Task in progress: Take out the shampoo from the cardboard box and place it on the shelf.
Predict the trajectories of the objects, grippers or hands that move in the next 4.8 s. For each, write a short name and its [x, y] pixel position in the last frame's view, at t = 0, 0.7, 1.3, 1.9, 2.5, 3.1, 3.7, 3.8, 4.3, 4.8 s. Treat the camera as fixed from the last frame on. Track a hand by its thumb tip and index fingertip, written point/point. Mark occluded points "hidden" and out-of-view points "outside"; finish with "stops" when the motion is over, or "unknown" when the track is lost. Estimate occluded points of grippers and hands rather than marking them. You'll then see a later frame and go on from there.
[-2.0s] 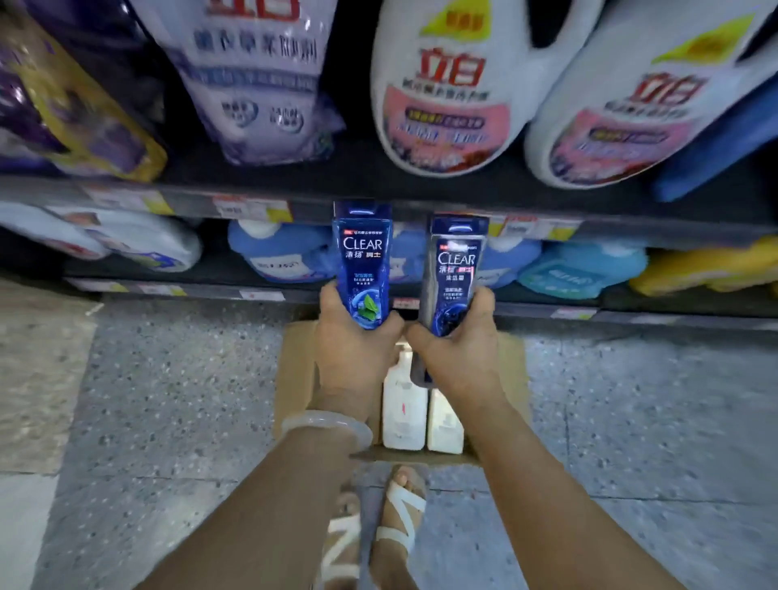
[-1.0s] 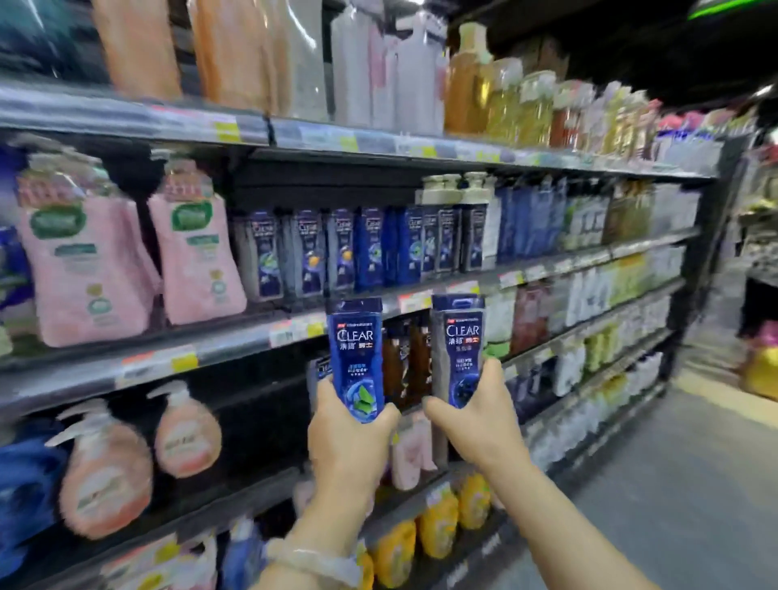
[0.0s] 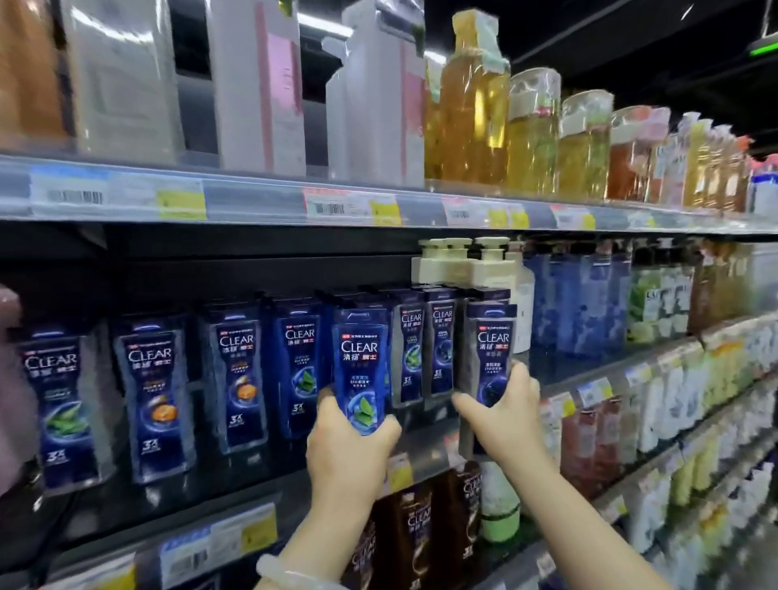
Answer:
blue CLEAR shampoo bottle with mint leaf: [361, 375] [340, 369] [339, 360] [304, 354] [302, 377] [303, 378] [311, 385] stops
grey and navy CLEAR shampoo bottle: [489, 369] [446, 350] [446, 348] [457, 350] stops
left hand: [388, 412]/[358, 404] [370, 394]/[334, 383] [365, 388]/[334, 378] [335, 374]/[292, 358] [334, 401]/[273, 395] [333, 417]/[274, 413] [315, 471]/[257, 437] [293, 520]/[244, 481] unknown
right hand: [455, 392]/[486, 374] [420, 375]/[457, 343] [425, 381]/[460, 354] [417, 389]/[422, 368] [410, 418]/[409, 402] [408, 417]/[406, 403] [410, 423]/[407, 411] [380, 450]/[377, 446] unknown

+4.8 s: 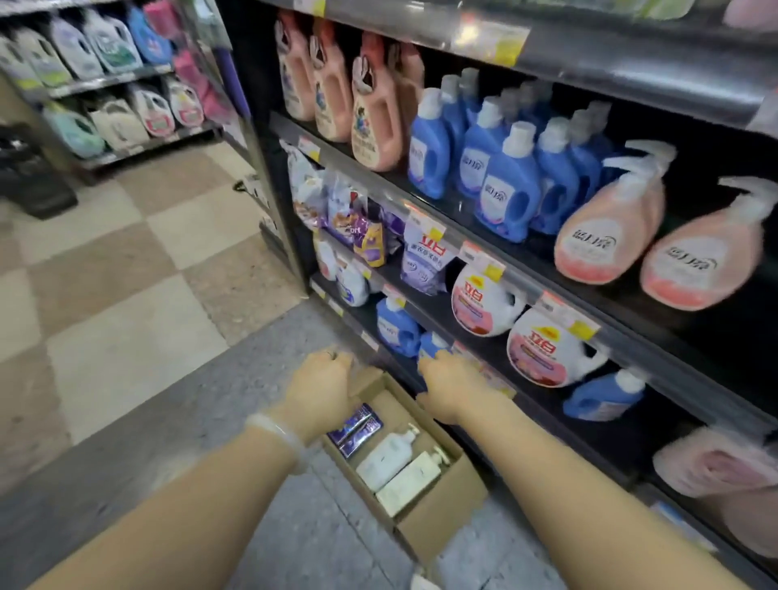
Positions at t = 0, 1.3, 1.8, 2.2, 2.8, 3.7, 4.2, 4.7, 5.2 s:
grey and navy CLEAR shampoo bottle: [349, 423] [349, 423] [360, 424] [368, 411] [425, 314] outside hidden hidden hidden
grey and navy CLEAR shampoo bottle: [361, 435] [361, 435] [373, 435] [384, 423] [443, 338] hidden hidden hidden hidden
left hand: [359, 394]/[347, 362] [352, 430]/[357, 415] [361, 432]/[355, 412] [369, 420]/[364, 405] [421, 328]/[419, 307] outside unknown
right hand: [425, 386]/[426, 371] [358, 436]/[371, 434] [360, 431]/[376, 437] [373, 416]/[389, 420] [426, 330]/[452, 330] unknown

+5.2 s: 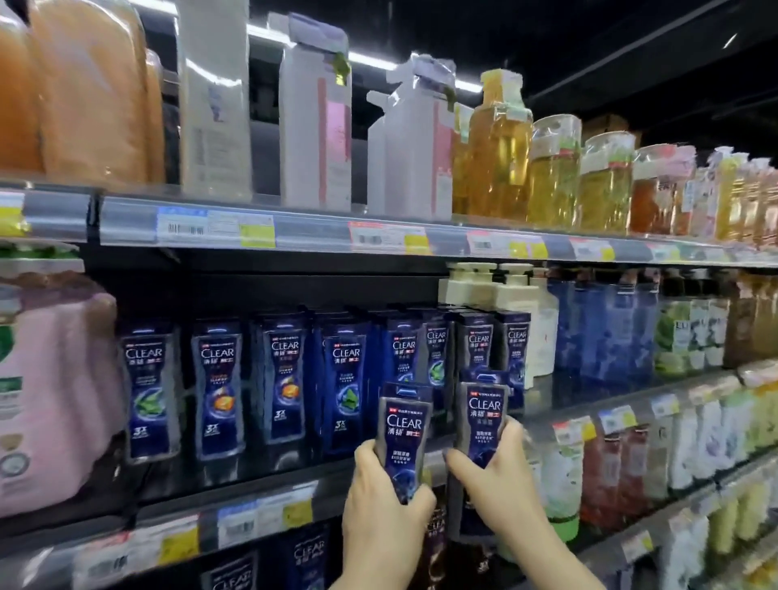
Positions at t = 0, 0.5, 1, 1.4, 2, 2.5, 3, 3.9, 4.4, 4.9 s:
grey and navy CLEAR shampoo bottle: [404, 448] [392, 409] [411, 399] [419, 394] [425, 389] [400, 390] [418, 393] [241, 388] [226, 390] [238, 395]
grey and navy CLEAR shampoo bottle: [480, 450] [484, 393] [511, 382] [530, 375] [518, 374] [455, 370] [491, 369] [460, 376] [460, 377] [471, 386]
left hand: [429, 471]/[386, 436] [416, 429]/[382, 406] [431, 414]/[395, 393] [438, 410]/[410, 399] [444, 407]/[413, 391] [419, 406]/[390, 401] [436, 408]/[404, 396] [272, 398]/[228, 389] [257, 409]/[210, 389] [267, 411]/[199, 387]
right hand: [447, 447]/[478, 418] [451, 397]/[474, 366] [481, 382]/[505, 362] [503, 375]/[527, 360] [495, 378]/[515, 355] [433, 373]/[458, 338] [466, 373]/[492, 344] [433, 377]/[465, 357] [431, 381]/[456, 362] [443, 388]/[467, 355]

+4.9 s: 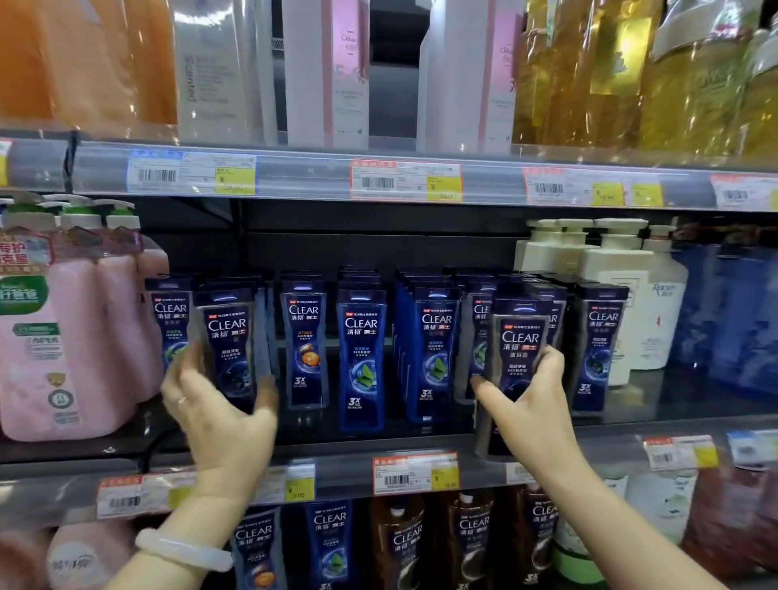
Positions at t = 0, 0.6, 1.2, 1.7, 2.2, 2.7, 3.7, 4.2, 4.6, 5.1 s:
grey and navy CLEAR shampoo bottle: [514, 377] [592, 394] [601, 398] [589, 397] [560, 392] [504, 352] [487, 355] [480, 348] stops
grey CLEAR shampoo bottle with mint leaf: [478, 343] [478, 343] [494, 342] [499, 335] [481, 365] [365, 395] [372, 411] [361, 409] [335, 416] [170, 406]
left hand: [270, 379]/[201, 348] [493, 299]/[491, 247] [495, 317]/[463, 286] [509, 304]/[476, 263] [466, 288]/[451, 277] [364, 309]/[329, 307] [365, 333]/[345, 376] [353, 333]/[334, 375] [332, 332]/[329, 351] [144, 311]/[162, 317]
right hand: [475, 376]/[513, 338] [541, 397]/[583, 360] [552, 400]/[589, 373] [541, 402]/[579, 367] [514, 395]/[561, 357] [465, 354]/[504, 320] [462, 392]/[501, 382] [459, 385]/[495, 378] [457, 383]/[488, 375] [460, 381]/[485, 399]

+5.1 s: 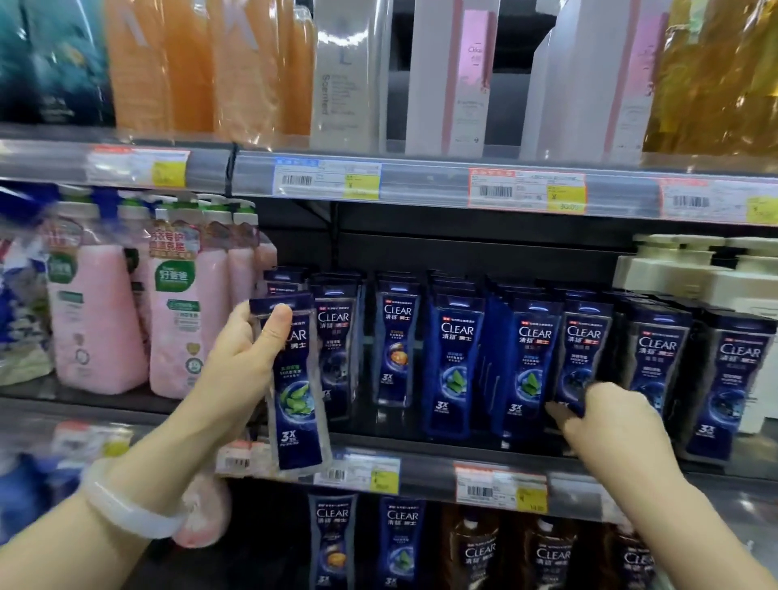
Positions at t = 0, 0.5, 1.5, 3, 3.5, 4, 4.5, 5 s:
grey and navy CLEAR shampoo bottle: [653, 371] [653, 371] [653, 371] [653, 371] [653, 371] [643, 375] [656, 386] [641, 392]
grey and navy CLEAR shampoo bottle: [333, 353] [333, 353] [333, 351] [602, 365] [598, 378] [609, 384] stops
grey CLEAR shampoo bottle with mint leaf: [293, 384] [251, 333] [272, 342] stops
left hand: [279, 298]/[291, 305] [235, 260]/[243, 250] [264, 277]/[263, 283] [565, 397]/[579, 407] [567, 413]/[571, 415] [582, 430]/[549, 405] [587, 428]/[556, 410] [592, 425]/[557, 415]
right hand: [559, 401]/[589, 424] [382, 418]/[397, 387] [307, 388]/[368, 354] [553, 404]/[610, 406] [559, 427]/[598, 409] [605, 403]/[665, 395] [623, 423]/[669, 404] [674, 427]/[725, 419]

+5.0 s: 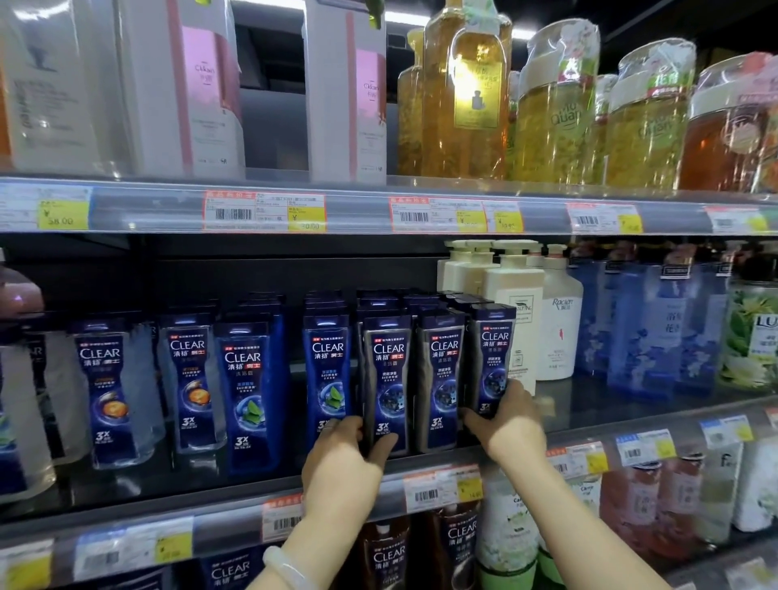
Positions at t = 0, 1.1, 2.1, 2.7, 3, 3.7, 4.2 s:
left hand: [391, 424]/[367, 420] [389, 425]/[369, 417] [349, 429]/[296, 398] [281, 419]/[213, 393] [283, 424]/[232, 411] [287, 435]/[225, 411] [118, 495]/[86, 461]
right hand: [464, 407]/[500, 391] [428, 418]/[474, 390] [362, 440]/[384, 406] [299, 442]/[344, 392] [299, 429]/[362, 378] [305, 439]/[357, 386] [137, 488]/[169, 419]

